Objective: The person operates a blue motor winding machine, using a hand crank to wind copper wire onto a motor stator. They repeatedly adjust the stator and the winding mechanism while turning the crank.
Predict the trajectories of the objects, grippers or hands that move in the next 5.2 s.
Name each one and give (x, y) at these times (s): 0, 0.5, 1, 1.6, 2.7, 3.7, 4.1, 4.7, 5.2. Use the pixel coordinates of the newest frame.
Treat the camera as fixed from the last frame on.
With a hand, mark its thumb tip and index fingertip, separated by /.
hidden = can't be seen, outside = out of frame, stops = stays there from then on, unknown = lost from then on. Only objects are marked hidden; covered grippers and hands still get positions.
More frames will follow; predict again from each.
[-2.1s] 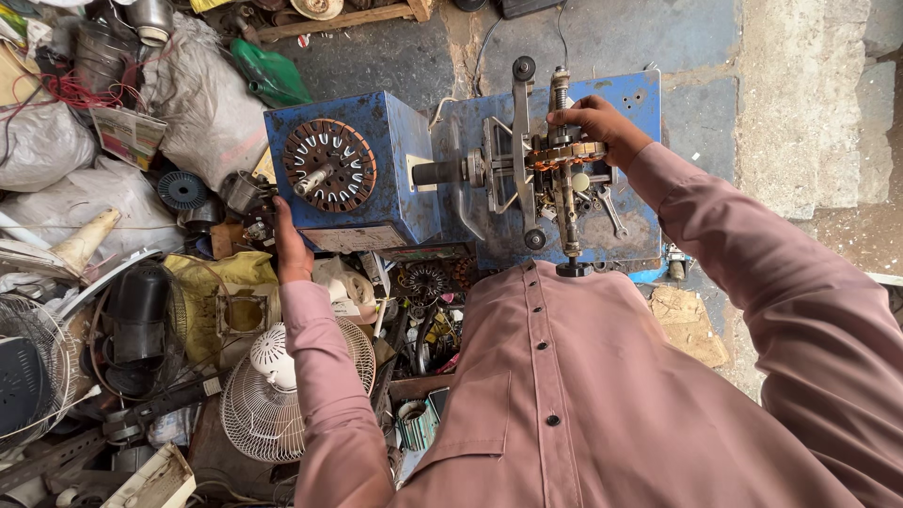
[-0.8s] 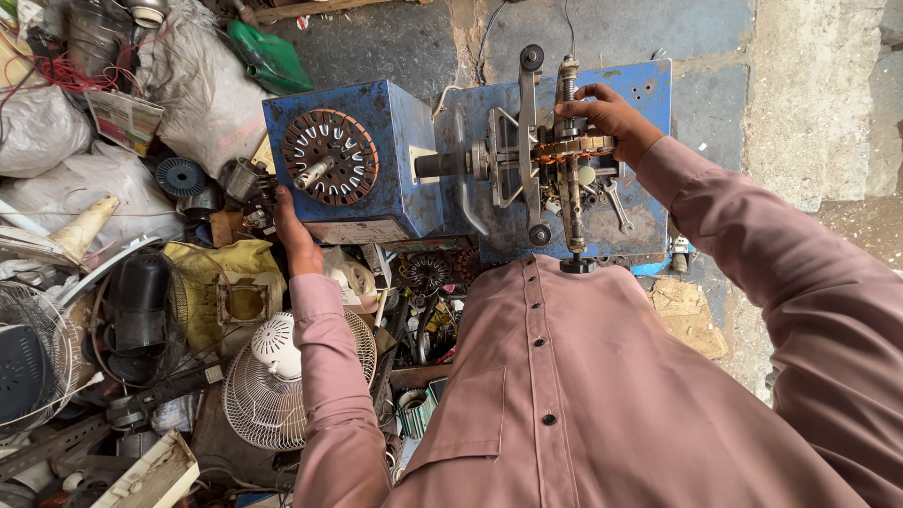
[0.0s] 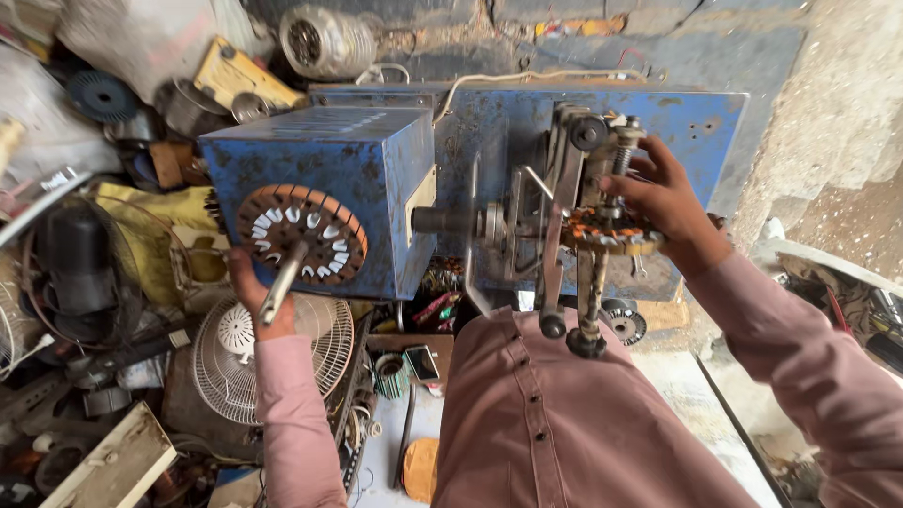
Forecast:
copper-wound motor stator on shaft: (610, 233) (603, 239) (601, 181) (601, 176) (604, 173) (604, 175) (604, 179) (604, 174) (603, 171)
left hand: (235, 255)/(248, 227) (229, 259)/(243, 231) (230, 195)/(245, 179) (228, 188)/(240, 167) (235, 189)/(250, 167) (235, 185)/(250, 166) (236, 191)/(249, 168) (241, 184)/(248, 168) (244, 180)/(259, 165)
right hand: (607, 186)/(617, 140) (604, 194)/(616, 147) (599, 143)/(610, 108) (601, 140)/(609, 103) (602, 134)/(608, 103) (604, 132)/(622, 108) (603, 137)/(621, 115) (606, 134)/(622, 116) (605, 133)/(614, 97)

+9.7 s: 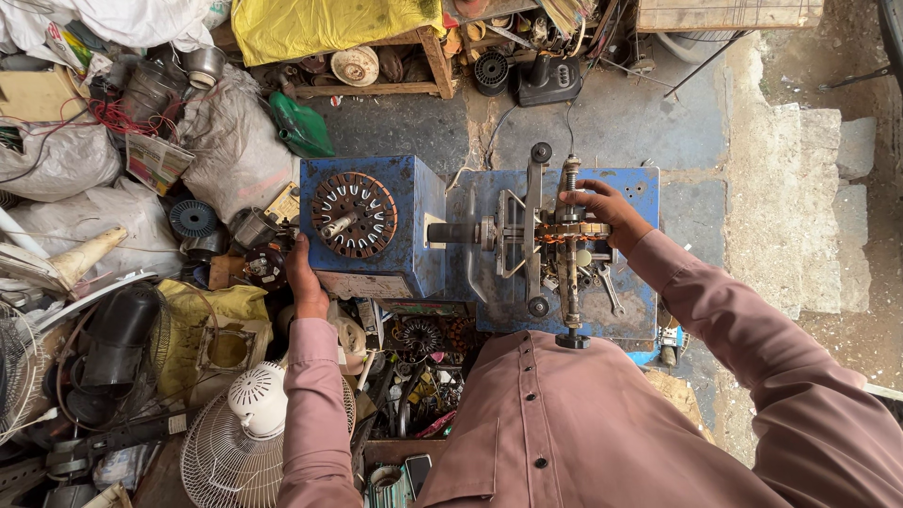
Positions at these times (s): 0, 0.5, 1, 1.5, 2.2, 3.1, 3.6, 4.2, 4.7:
copper-wound motor stator on shaft: (573, 231) (573, 232) (573, 231) (574, 232) (572, 232) (572, 244) (570, 237) (583, 237) (605, 242)
left hand: (299, 237)/(312, 229) (300, 236)/(312, 230) (299, 237)/(312, 230) (299, 237)/(311, 230) (298, 238)/(310, 232) (297, 251)/(307, 246) (300, 246)/(295, 242) (528, 244)/(541, 230) (606, 223)/(592, 222)
right hand: (565, 197)/(571, 186) (565, 197)/(572, 186) (566, 197)/(572, 185) (566, 197)/(572, 186) (565, 198)/(572, 186) (564, 207)/(571, 195) (583, 237)/(608, 207) (583, 247)/(599, 224) (640, 241)/(630, 228)

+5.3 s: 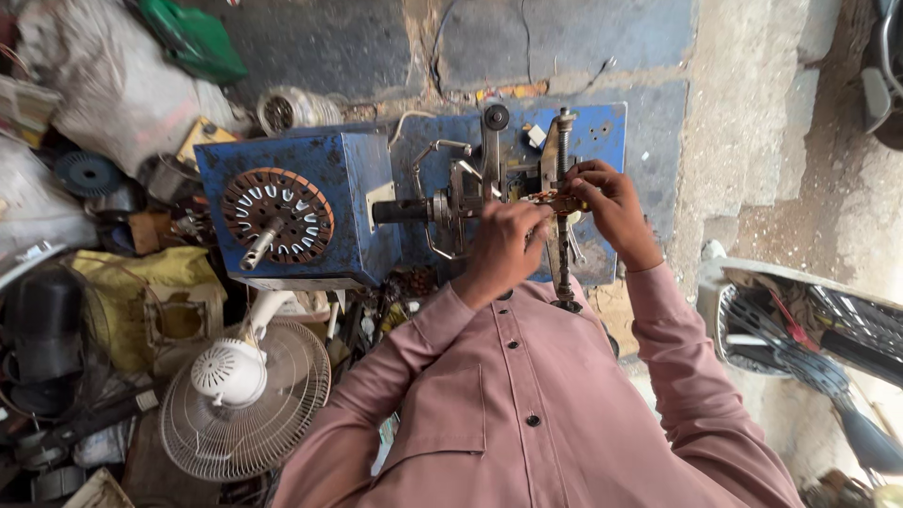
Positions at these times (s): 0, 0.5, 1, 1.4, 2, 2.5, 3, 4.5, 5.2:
copper-wound motor stator on shaft: (560, 202) (566, 213) (570, 207) (570, 189) (566, 177) (549, 184) (553, 184) (540, 180) (537, 177)
left hand: (544, 224)/(546, 215) (534, 260)/(542, 243) (520, 193)/(524, 191) (548, 146)/(544, 153) (537, 122)/(585, 102) (540, 128)/(582, 100) (540, 133)/(578, 103) (220, 257)/(204, 266) (353, 262)/(351, 257)
right hand: (576, 182)/(565, 190) (559, 254)/(556, 238) (538, 253)/(546, 220) (607, 196)/(602, 192) (565, 168)/(579, 157) (563, 188)/(545, 174) (570, 180)/(558, 169) (525, 155)/(539, 127) (523, 150)/(536, 129)

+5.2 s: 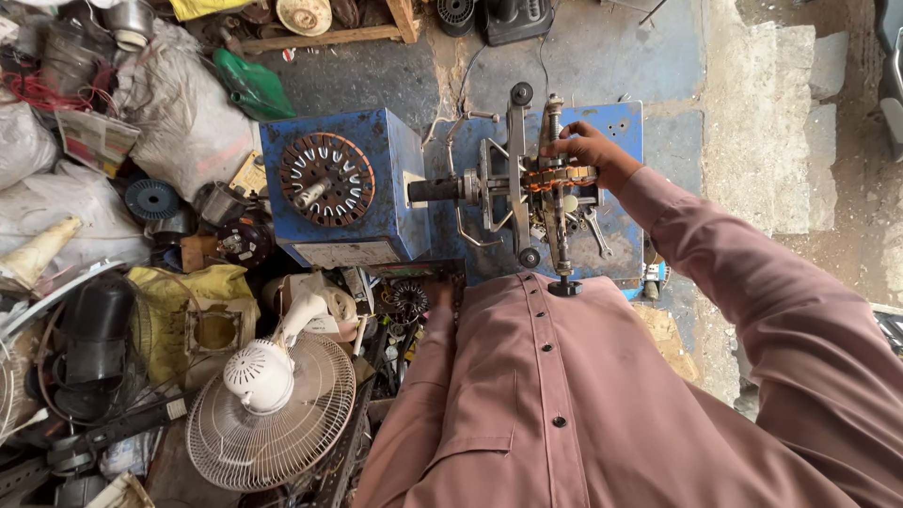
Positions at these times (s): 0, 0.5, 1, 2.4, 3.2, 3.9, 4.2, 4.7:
left hand: (385, 264)/(383, 265) (294, 268)/(284, 270) (263, 214)/(271, 202) (271, 212)/(282, 202) stops

